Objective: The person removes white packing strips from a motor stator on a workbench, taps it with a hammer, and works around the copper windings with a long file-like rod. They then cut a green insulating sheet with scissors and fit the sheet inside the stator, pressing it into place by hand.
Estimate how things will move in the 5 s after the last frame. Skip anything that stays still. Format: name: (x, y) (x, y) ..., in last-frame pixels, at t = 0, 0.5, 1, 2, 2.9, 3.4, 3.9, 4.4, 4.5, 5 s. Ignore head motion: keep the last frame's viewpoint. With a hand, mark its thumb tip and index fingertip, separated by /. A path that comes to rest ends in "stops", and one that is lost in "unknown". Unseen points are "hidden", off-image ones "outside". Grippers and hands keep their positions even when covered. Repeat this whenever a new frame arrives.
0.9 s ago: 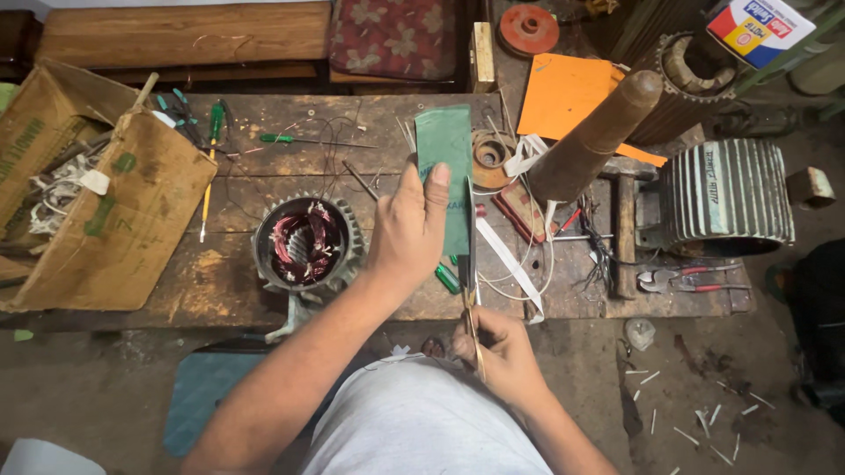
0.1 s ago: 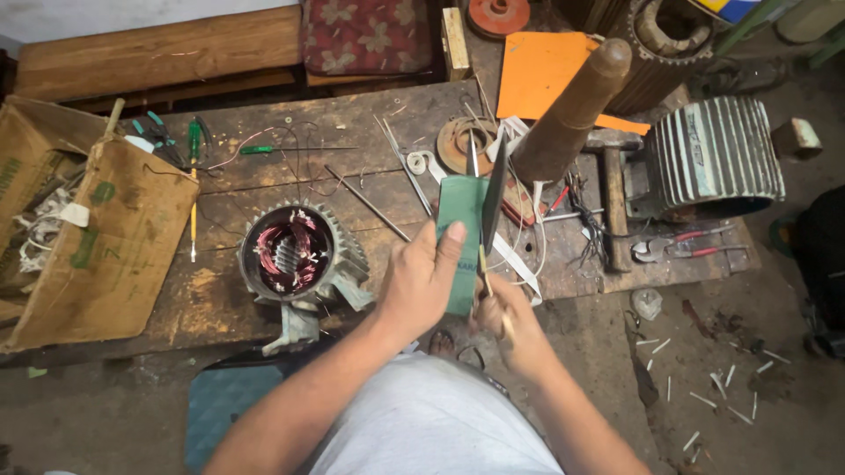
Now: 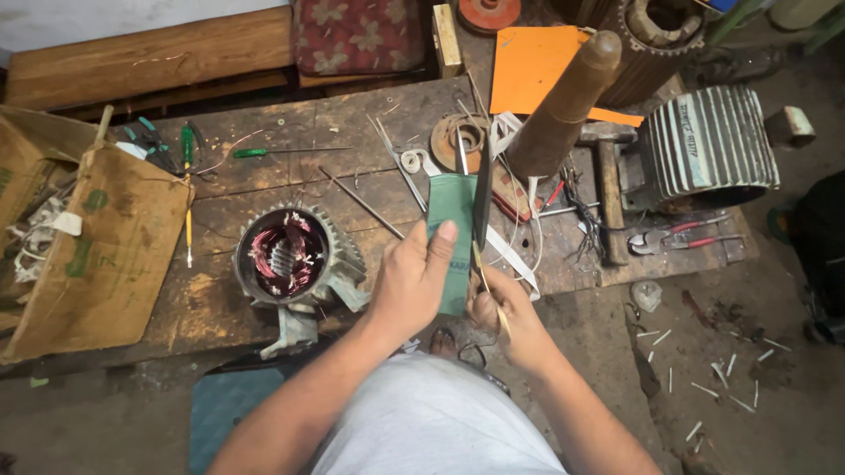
brass-handled scissors: (477, 245) (490, 267) (503, 259) (461, 276) (486, 255) (473, 225) (466, 228) stops
green insulating sheet strip: (452, 241) (432, 265) (461, 273) (423, 291) (381, 298) (314, 336) (359, 263) (287, 269) (283, 265) (272, 283)
green insulating sheet strip: (452, 241) (432, 265) (461, 273) (423, 291) (381, 298) (274, 310) (176, 342) (176, 330) (178, 328) (221, 301)
left hand: (449, 227)/(447, 250) (434, 245)/(433, 255) (414, 237)/(416, 217) (436, 249)/(437, 245) (406, 276)/(404, 270) (341, 361)/(362, 348) (208, 315)/(193, 310) (204, 310)/(193, 305) (205, 307)/(194, 302) (233, 293)/(229, 275)
right hand: (481, 300)/(463, 300) (487, 323)/(496, 330) (462, 309)/(461, 300) (446, 346)/(472, 319) (476, 295)/(486, 307) (460, 247)/(462, 252) (373, 274)/(374, 247) (311, 268)/(295, 261) (299, 266)/(284, 258) (292, 285)/(271, 271)

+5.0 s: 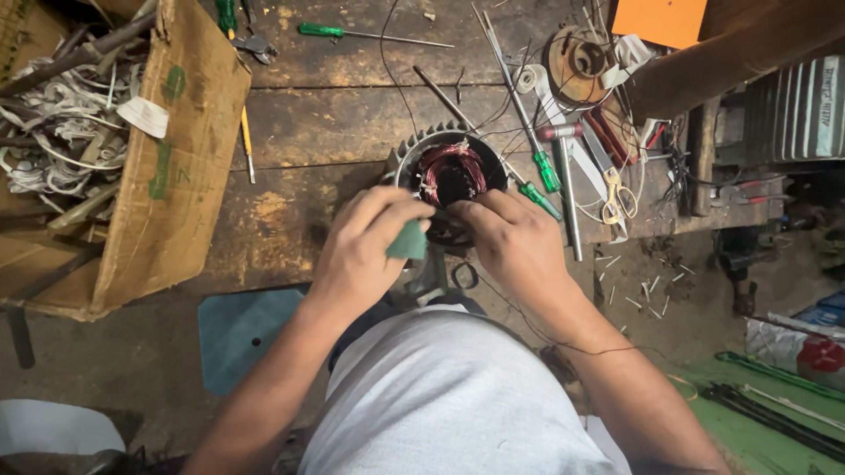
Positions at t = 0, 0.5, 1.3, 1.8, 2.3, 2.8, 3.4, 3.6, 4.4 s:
green insulating sheet strip: (408, 241) (428, 246) (436, 252) (417, 251) (409, 230) (409, 222) (535, 205) (498, 176) hidden
left hand: (417, 233)/(424, 212) (420, 229)/(439, 216) (427, 244)/(440, 221) (405, 239)/(429, 211) (428, 228)/(409, 204) (430, 222)/(412, 190) (433, 173)/(408, 121) (429, 173)/(431, 163) (435, 163)/(436, 147)
right hand: (473, 226)/(455, 208) (503, 218)/(494, 213) (508, 237)/(485, 212) (497, 234)/(487, 218) (491, 227)/(496, 204) (486, 222)/(492, 192) (550, 184)/(559, 169) (504, 168)/(511, 156) (482, 165)/(482, 149)

